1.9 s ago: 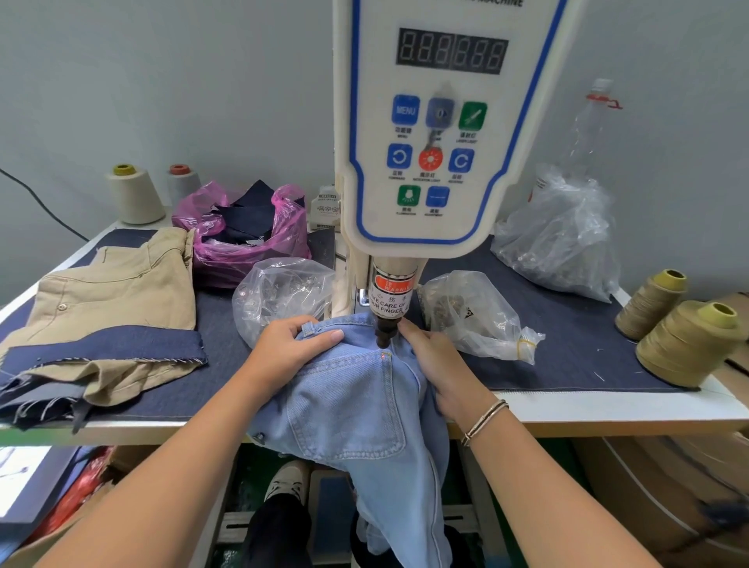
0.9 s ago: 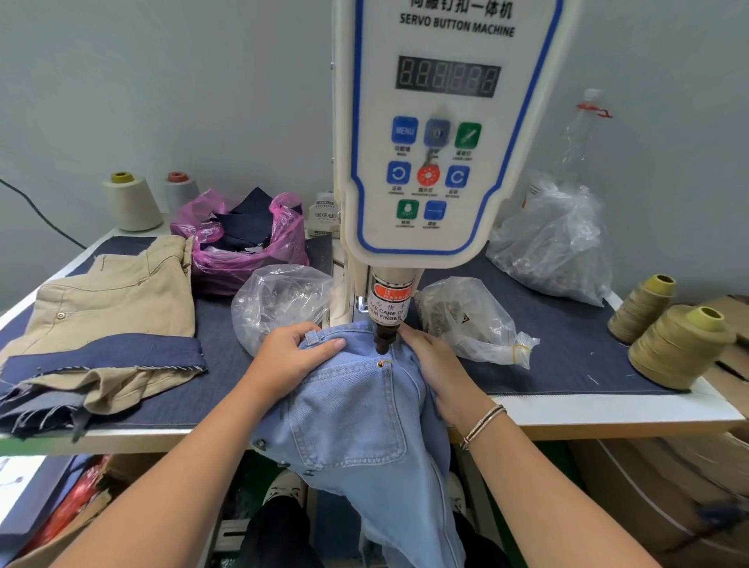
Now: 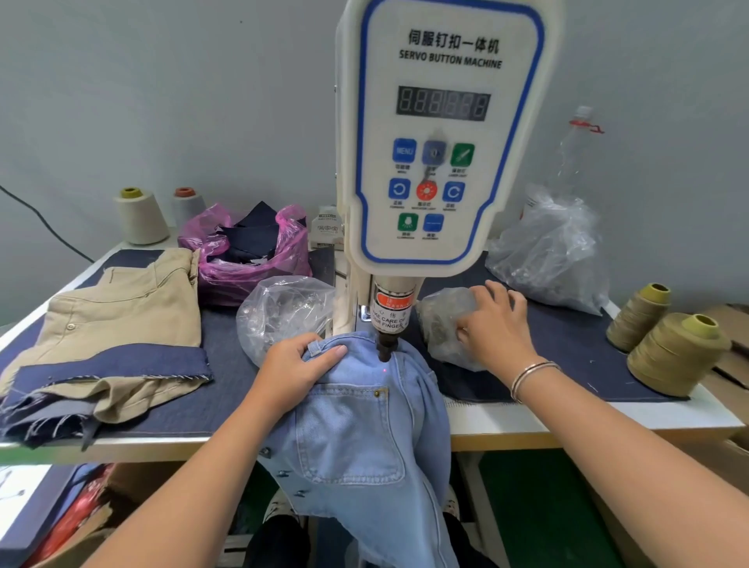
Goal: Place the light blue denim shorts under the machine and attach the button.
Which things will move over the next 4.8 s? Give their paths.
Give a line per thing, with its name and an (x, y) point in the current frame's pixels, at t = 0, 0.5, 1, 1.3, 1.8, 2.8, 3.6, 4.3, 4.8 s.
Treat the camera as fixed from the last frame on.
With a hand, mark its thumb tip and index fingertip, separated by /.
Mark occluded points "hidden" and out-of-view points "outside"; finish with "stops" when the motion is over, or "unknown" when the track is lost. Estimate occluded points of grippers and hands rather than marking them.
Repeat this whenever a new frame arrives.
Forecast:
light blue denim shorts: (363, 443) (363, 443) (365, 456) (352, 463) (355, 486) (292, 473) (291, 482) (281, 461) (283, 459)
small metal button cap: hidden hidden hidden hidden (444, 338) (386, 362) hidden hidden hidden
left hand: (340, 348)/(327, 366) (341, 347)/(328, 364) (353, 372)/(340, 381) (355, 390)/(339, 398) (383, 423)/(375, 423) (264, 368)/(250, 382) (267, 360)/(249, 324) (265, 366)/(255, 339) (265, 366)/(256, 343)
right hand: (457, 324)/(458, 326) (461, 327)/(457, 332) (458, 325)/(457, 330) (466, 329)/(465, 333) (436, 339)/(438, 339) (378, 362)/(372, 364) (275, 343)/(257, 332) (273, 319)/(266, 311) (270, 313)/(267, 312)

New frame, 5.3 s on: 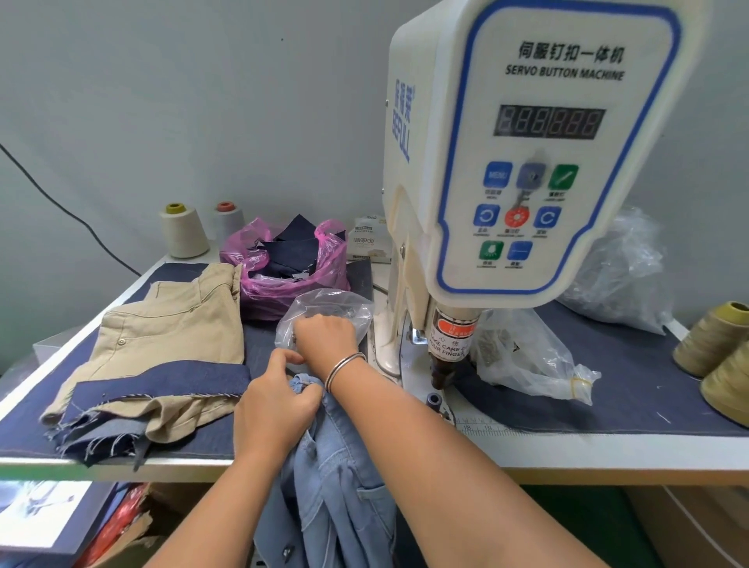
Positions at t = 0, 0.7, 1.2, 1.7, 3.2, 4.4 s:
light blue denim shorts: (328, 486) (335, 499) (333, 500) (333, 504) (395, 518) (458, 483)
small metal button tack: hidden (448, 397) (433, 393) (433, 394) hidden hidden
left hand: (309, 386)/(300, 365) (306, 384)/(300, 364) (305, 385)/(301, 365) (306, 385)/(301, 366) (397, 458)/(394, 429) (381, 418)/(411, 400)
right hand: (309, 330)/(304, 323) (442, 402)/(444, 404) (431, 394)/(432, 387) (434, 394)/(431, 388) (464, 483)/(441, 462) (486, 403)/(460, 380)

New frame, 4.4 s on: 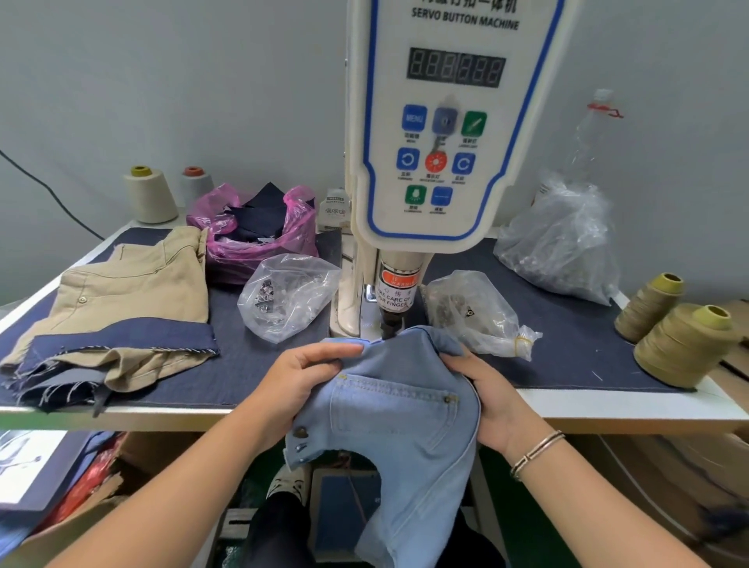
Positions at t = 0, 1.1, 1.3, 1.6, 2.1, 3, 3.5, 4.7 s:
light blue denim shorts: (404, 427) (408, 413) (415, 415) (415, 413) (417, 411) (417, 411) (416, 411) (419, 432)
left hand: (337, 372)/(363, 353) (359, 340)/(372, 321) (367, 335)/(381, 319) (368, 335)/(380, 319) (367, 365)/(379, 322) (364, 355)/(375, 312) (358, 355)/(372, 314) (355, 380)/(373, 333)
right hand: (433, 357)/(413, 338) (453, 333)/(447, 326) (460, 332)/(456, 327) (458, 330)/(456, 328) (463, 334)/(458, 331) (463, 335)/(459, 331) (463, 335)/(459, 331) (470, 369)/(436, 376)

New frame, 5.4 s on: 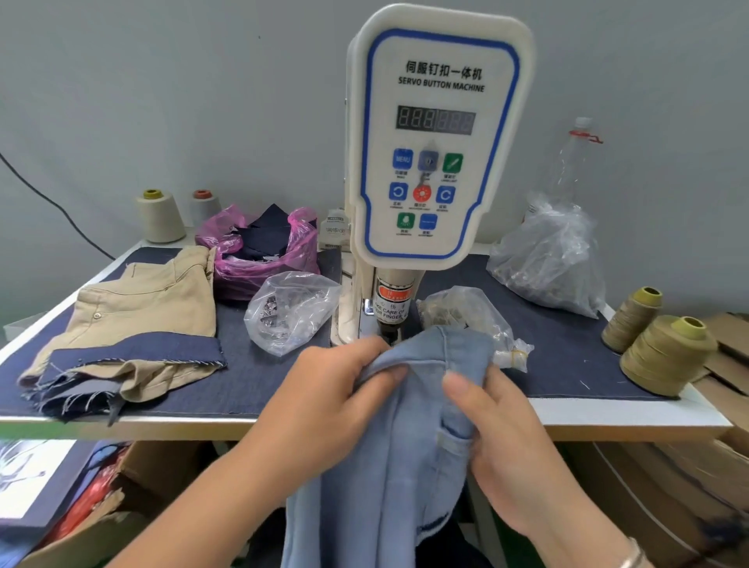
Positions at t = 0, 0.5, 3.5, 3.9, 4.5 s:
light blue denim shorts: (392, 451) (386, 426) hidden hidden hidden
left hand: (406, 370)/(383, 390) (293, 296)/(313, 293) unknown
right hand: (434, 374)/(411, 348) (503, 418)/(477, 397) unknown

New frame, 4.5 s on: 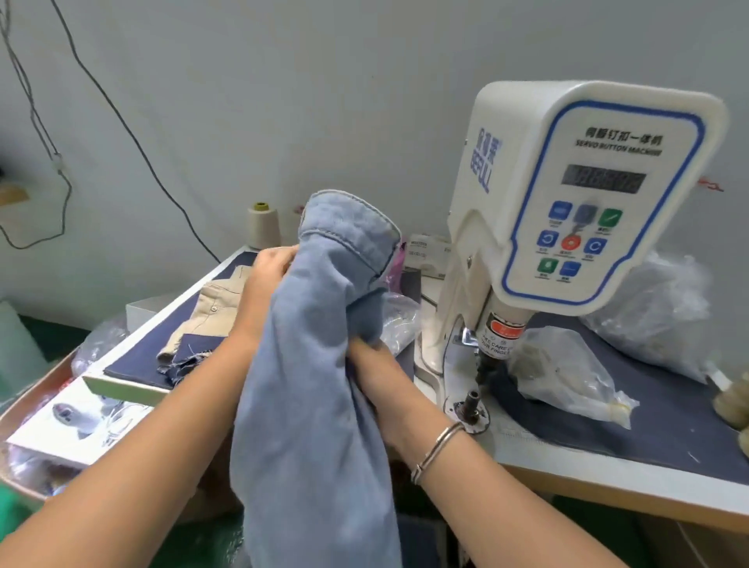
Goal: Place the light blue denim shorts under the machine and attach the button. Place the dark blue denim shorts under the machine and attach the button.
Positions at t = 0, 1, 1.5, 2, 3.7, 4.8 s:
light blue denim shorts: (318, 398) (254, 304) (246, 313) (261, 264) stops
left hand: (284, 274)/(293, 278) (298, 329)/(274, 295) (284, 342)/(271, 310) unknown
right hand: (320, 328)/(307, 335) (300, 375)/(320, 338) (280, 449)/(261, 429) unknown

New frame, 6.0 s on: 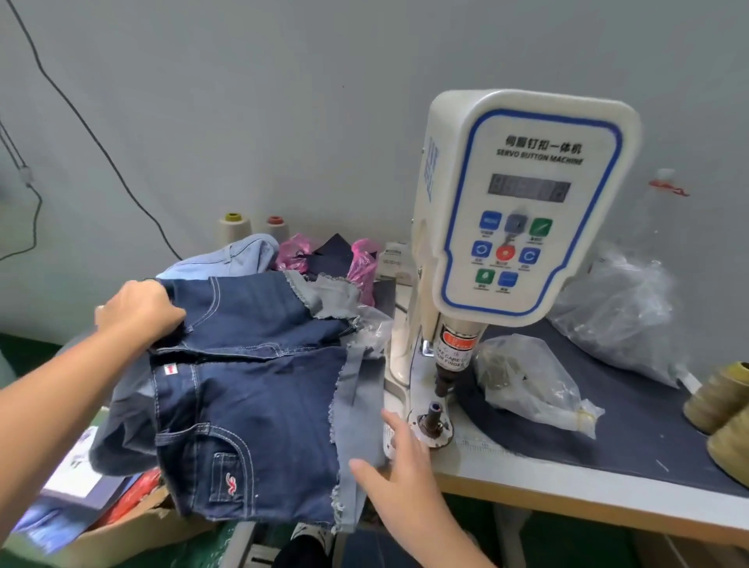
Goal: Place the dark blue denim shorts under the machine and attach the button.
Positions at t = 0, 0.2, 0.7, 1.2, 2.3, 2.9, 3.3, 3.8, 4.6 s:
dark blue denim shorts: (260, 398) (263, 384) (249, 391) (190, 363) (198, 358) stops
left hand: (165, 317)/(160, 307) (181, 292)/(163, 273) (266, 385)/(263, 311) (184, 322)/(191, 296) (200, 343)/(214, 334) (200, 344)/(213, 332) (198, 346)/(213, 337) (206, 344)/(213, 337) (209, 343)/(213, 335)
right hand: (344, 458)/(368, 404) (313, 475)/(328, 404) (271, 291)/(258, 271) (351, 331)/(341, 323) (331, 348)/(327, 341) (338, 346)/(334, 336) (328, 343)/(320, 339) (333, 343)/(327, 341) (331, 350)/(330, 343)

